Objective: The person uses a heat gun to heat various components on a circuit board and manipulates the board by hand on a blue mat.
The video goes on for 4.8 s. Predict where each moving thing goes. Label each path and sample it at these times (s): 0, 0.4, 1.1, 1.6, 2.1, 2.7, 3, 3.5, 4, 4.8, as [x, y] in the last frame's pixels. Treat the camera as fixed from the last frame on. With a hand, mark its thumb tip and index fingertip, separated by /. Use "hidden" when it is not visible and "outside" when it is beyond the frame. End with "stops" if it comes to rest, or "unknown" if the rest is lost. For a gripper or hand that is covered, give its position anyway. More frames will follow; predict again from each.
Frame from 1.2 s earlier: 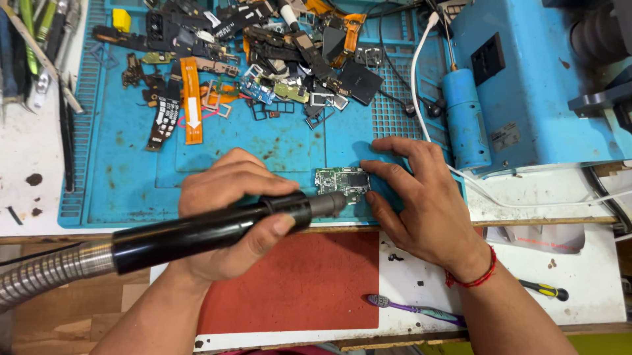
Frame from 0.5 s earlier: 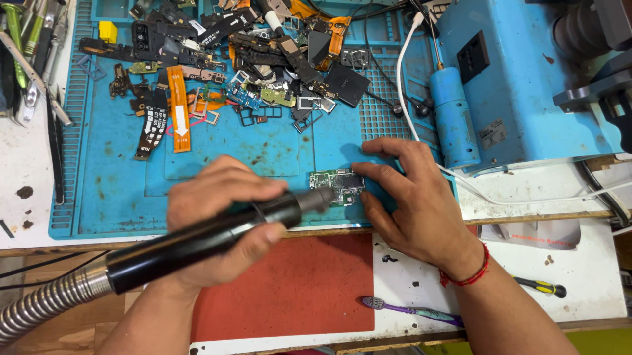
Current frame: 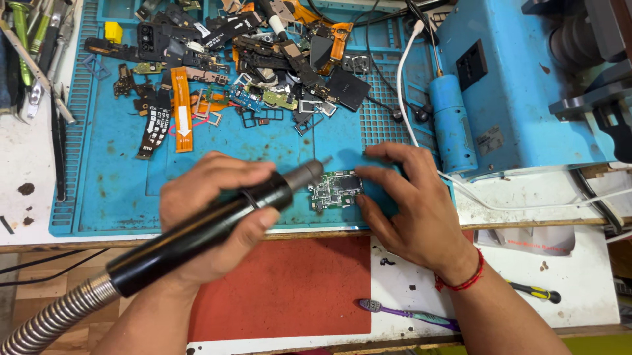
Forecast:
black heat gun with metal hose: [207, 229] [211, 241] [213, 247] [215, 245] [205, 248] [206, 241] [195, 236] [201, 241] [204, 255] [215, 254]
left hand: [279, 219]/[268, 183] [280, 226]/[269, 186] [282, 238]/[270, 195] [283, 239]/[273, 196] [276, 241]/[266, 197] [277, 234]/[271, 197] [265, 227]/[260, 191] [274, 224]/[268, 196] [271, 234]/[263, 196] [274, 237]/[271, 200]
right hand: [363, 199]/[360, 176] [375, 183]/[375, 175] [386, 171]/[382, 158] [366, 193]/[360, 163] [362, 195]/[360, 167] [362, 197]/[362, 168] [366, 199]/[361, 166] [366, 197]/[363, 167] [373, 194]/[373, 184] [356, 215]/[365, 169]

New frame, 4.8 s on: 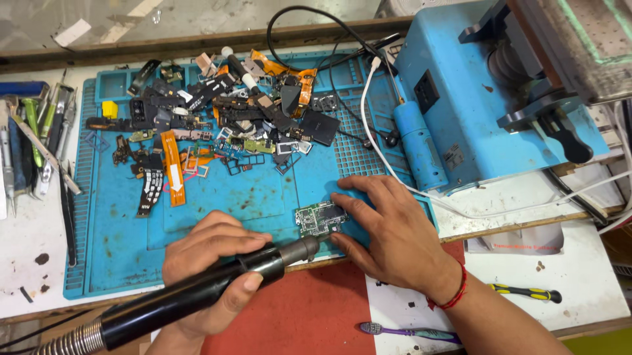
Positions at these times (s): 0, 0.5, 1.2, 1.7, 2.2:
black heat gun with metal hose: [204, 288] [192, 285] [193, 278] [186, 278] [177, 266]
left hand: [256, 266]/[252, 234] [246, 258]/[245, 227] [250, 255]/[246, 228] [246, 252]/[241, 227] [227, 239]/[227, 218]

